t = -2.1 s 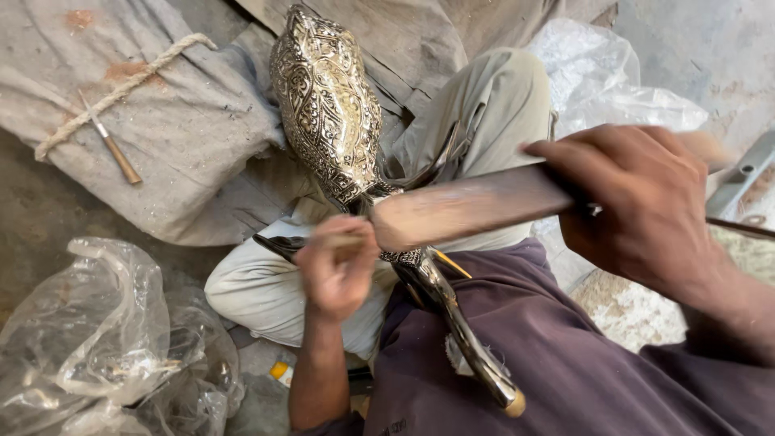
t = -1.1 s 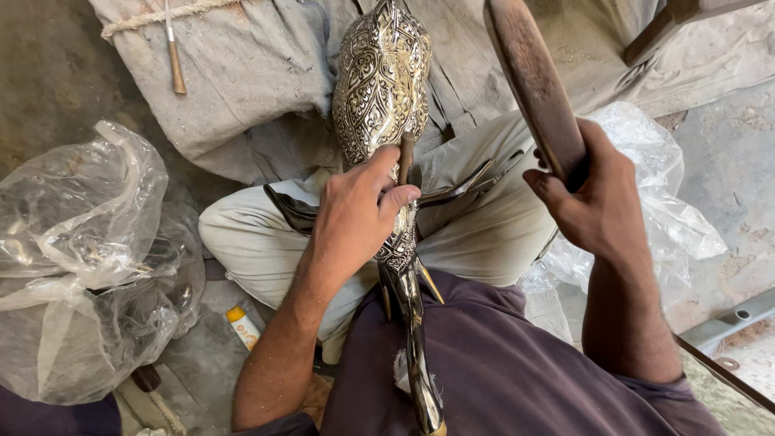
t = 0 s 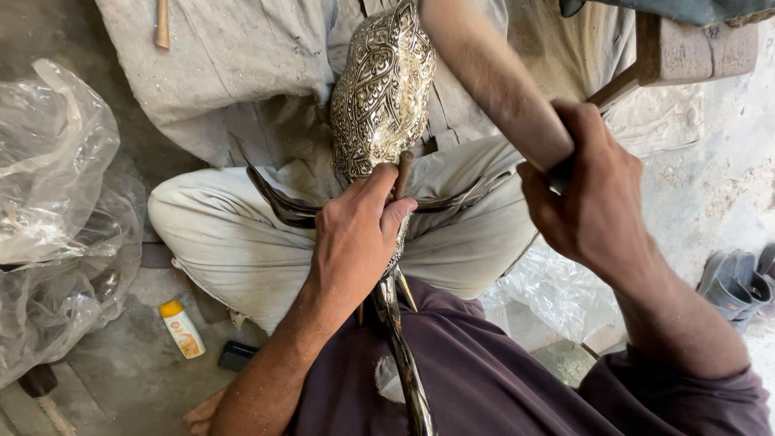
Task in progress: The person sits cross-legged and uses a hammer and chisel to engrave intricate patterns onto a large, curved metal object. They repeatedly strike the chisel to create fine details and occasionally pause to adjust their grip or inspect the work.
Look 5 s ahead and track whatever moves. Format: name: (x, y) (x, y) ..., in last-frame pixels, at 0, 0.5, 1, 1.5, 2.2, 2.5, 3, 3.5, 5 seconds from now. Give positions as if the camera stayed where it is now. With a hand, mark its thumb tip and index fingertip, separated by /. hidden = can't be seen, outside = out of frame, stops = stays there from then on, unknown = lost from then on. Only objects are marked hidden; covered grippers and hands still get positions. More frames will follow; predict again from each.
flat wooden mallet stick: (515, 103) (460, 218) (414, 297) (426, 242) (517, 198) (565, 159) (514, 160) (496, 154) (498, 114)
small wooden-handled chisel: (402, 180) (385, 213) (369, 243) (400, 223) (448, 192) (406, 183) (413, 182) (385, 199) (382, 194)
left hand: (415, 202)/(395, 181) (390, 223)/(378, 217) (397, 231)/(385, 218) (391, 225)/(374, 222) (426, 202)/(433, 190) (424, 207)/(404, 172) (422, 210)/(406, 173) (405, 210)/(381, 193) (403, 209)/(379, 188)
right hand: (532, 159)/(537, 124) (507, 188)/(504, 157) (446, 221)/(456, 189) (488, 193)/(500, 173) (535, 233)/(546, 207) (539, 220)/(565, 194) (530, 172)/(548, 141) (526, 155)/(527, 120) (543, 145)/(537, 129)

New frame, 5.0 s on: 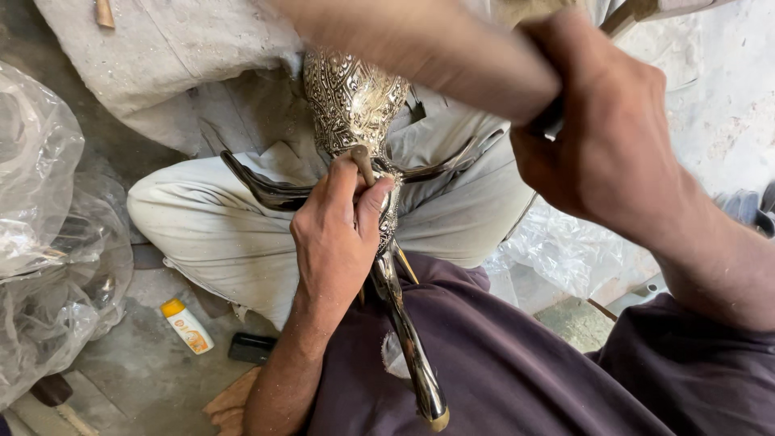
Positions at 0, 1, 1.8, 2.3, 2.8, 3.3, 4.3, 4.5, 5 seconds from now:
flat wooden mallet stick: (484, 67) (504, 131) (526, 90) (574, 52) (552, 54) (495, 142) (501, 191) (500, 182) (501, 129)
small wooden-handled chisel: (366, 170) (382, 183) (402, 164) (406, 169) (384, 175) (383, 189) hidden hidden (367, 199)
left hand: (391, 183)/(363, 164) (397, 190)/(376, 170) (409, 193)/(398, 152) (403, 195)/(400, 162) (393, 195)/(383, 166) (392, 201)/(374, 167) (376, 231)/(362, 227) (379, 220)/(361, 214) (389, 209)/(363, 189)
right hand: (537, 98)/(529, 79) (540, 127)/(530, 95) (514, 150)/(525, 113) (514, 159)/(519, 121) (519, 144)/(540, 107) (522, 141)/(522, 109) (441, 189)/(445, 168) (502, 154)/(493, 144) (539, 162)/(547, 125)

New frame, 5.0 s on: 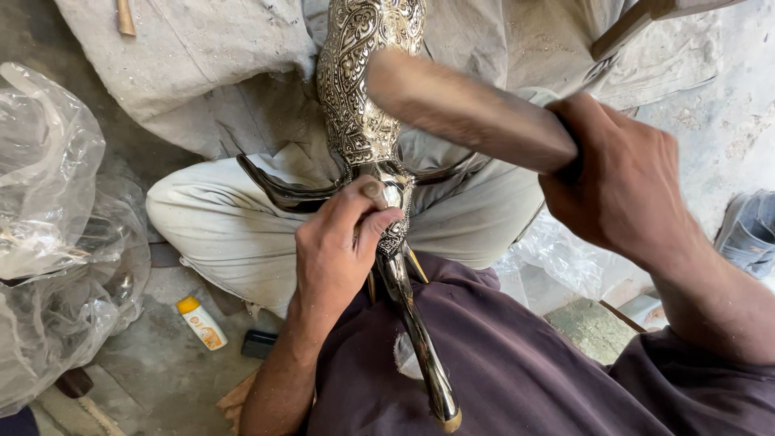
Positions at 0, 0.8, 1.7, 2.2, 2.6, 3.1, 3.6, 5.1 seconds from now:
flat wooden mallet stick: (509, 127) (492, 151) (478, 166) (490, 179) (506, 176) (549, 145) (501, 83) (538, 210)
small wooden-handled chisel: (378, 197) hidden hidden hidden hidden (362, 183) (353, 182) (403, 203)
left hand: (399, 207)/(374, 188) (408, 211)/(389, 197) (409, 213)/(398, 199) (409, 212)/(398, 197) (418, 213)/(403, 192) (388, 196)/(370, 174) (377, 193)/(359, 179) (399, 209)/(423, 177)
right hand: (547, 158)/(554, 122) (517, 137)/(510, 115) (500, 165)/(496, 140) (522, 176)/(520, 150) (546, 176)/(543, 153) (537, 193)/(564, 170) (500, 176)/(531, 84) (565, 216)/(584, 191)

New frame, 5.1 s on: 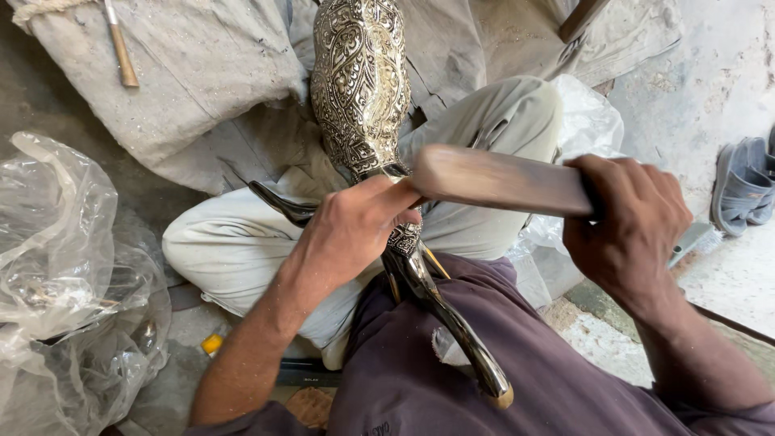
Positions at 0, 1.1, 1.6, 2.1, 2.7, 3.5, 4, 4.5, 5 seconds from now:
flat wooden mallet stick: (539, 188) (534, 188) (441, 142) (512, 133) (529, 95) (524, 142) (609, 44) (617, 76) (593, 60)
small wooden-handled chisel: (414, 201) (397, 195) (365, 197) (334, 200) (371, 177) (418, 179) (406, 173) (428, 178) (412, 175)
left hand: (411, 208)/(429, 174) (406, 212)/(398, 188) (384, 217)/(375, 214) (368, 201)/(354, 193) (390, 187)/(369, 165) (394, 195)/(418, 166) (410, 198)/(401, 159) (390, 192)/(416, 171) (402, 200)/(408, 160)
right hand: (565, 189)/(579, 163) (549, 193)/(567, 167) (473, 139)/(471, 88) (554, 124)/(531, 83) (567, 97)/(547, 51) (537, 133)/(544, 105) (543, 125)/(551, 98) (531, 139)/(535, 118) (532, 120)/(544, 83)

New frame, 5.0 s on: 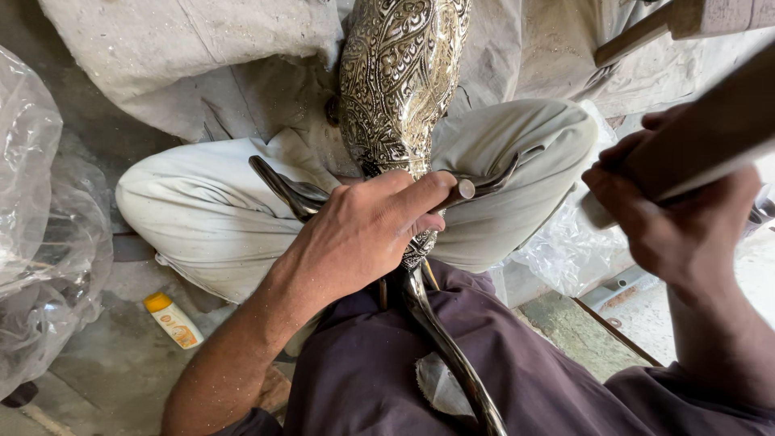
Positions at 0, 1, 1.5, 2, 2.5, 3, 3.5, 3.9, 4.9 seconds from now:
flat wooden mallet stick: (702, 133) (601, 190) (647, 117) (536, 156) (547, 232) (565, 252) (616, 186) (620, 156) outside
small wooden-handled chisel: (454, 196) (460, 208) (406, 178) (423, 192) (460, 222) (484, 232) (377, 211) (398, 146) (400, 133)
left hand: (432, 219)/(457, 179) (434, 228)/(459, 195) (423, 201)/(411, 163) (436, 218)/(418, 187) (451, 232)/(490, 221) (453, 225)/(492, 224) (414, 217)/(392, 185) (430, 162)/(392, 142) (433, 155)/(406, 133)
right hand: (602, 172)/(633, 138) (603, 184)/(613, 170) (591, 195)/(645, 163) (578, 188)/(609, 115) (564, 234)/(589, 217) (570, 244)/(603, 239) (554, 248)/(579, 222) (569, 229)/(602, 184) outside

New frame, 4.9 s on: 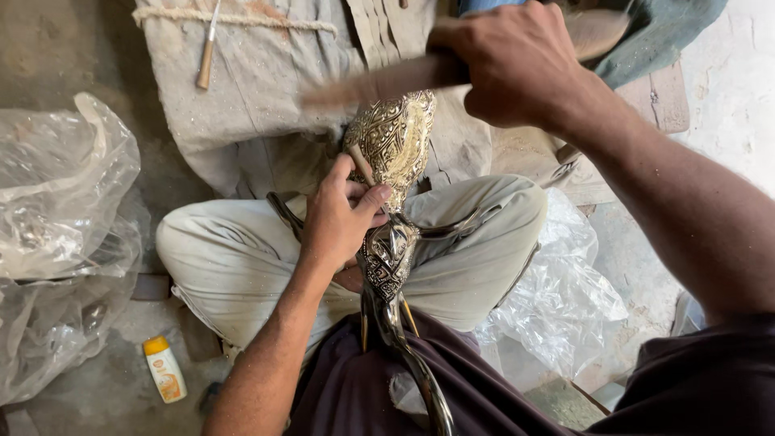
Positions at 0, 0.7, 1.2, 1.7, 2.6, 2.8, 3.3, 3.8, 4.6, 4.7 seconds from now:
flat wooden mallet stick: (460, 67) (449, 61) (466, 99) (469, 88) (505, 123) (512, 119) (512, 121) (502, 122) (512, 116) (528, 132)
small wooden-handled chisel: (364, 168) (374, 165) (374, 170) (379, 167) (378, 174) (379, 174) (376, 178) (380, 179) (386, 181) (387, 186)
left hand: (389, 184)/(370, 171) (391, 185)/(373, 165) (395, 186)/(379, 168) (396, 187)/(379, 170) (396, 191)/(375, 177) (397, 191)/(379, 183) (396, 193)/(374, 178) (400, 196)/(381, 182) stops
right hand: (485, 70)/(454, 58) (483, 74)/(459, 61) (500, 91)/(473, 85) (505, 94)/(481, 82) (509, 115)/(493, 101) (515, 112)/(492, 94) (515, 104)/(497, 92) (516, 111)/(505, 95) (528, 123)/(519, 103) (532, 122)/(524, 105)

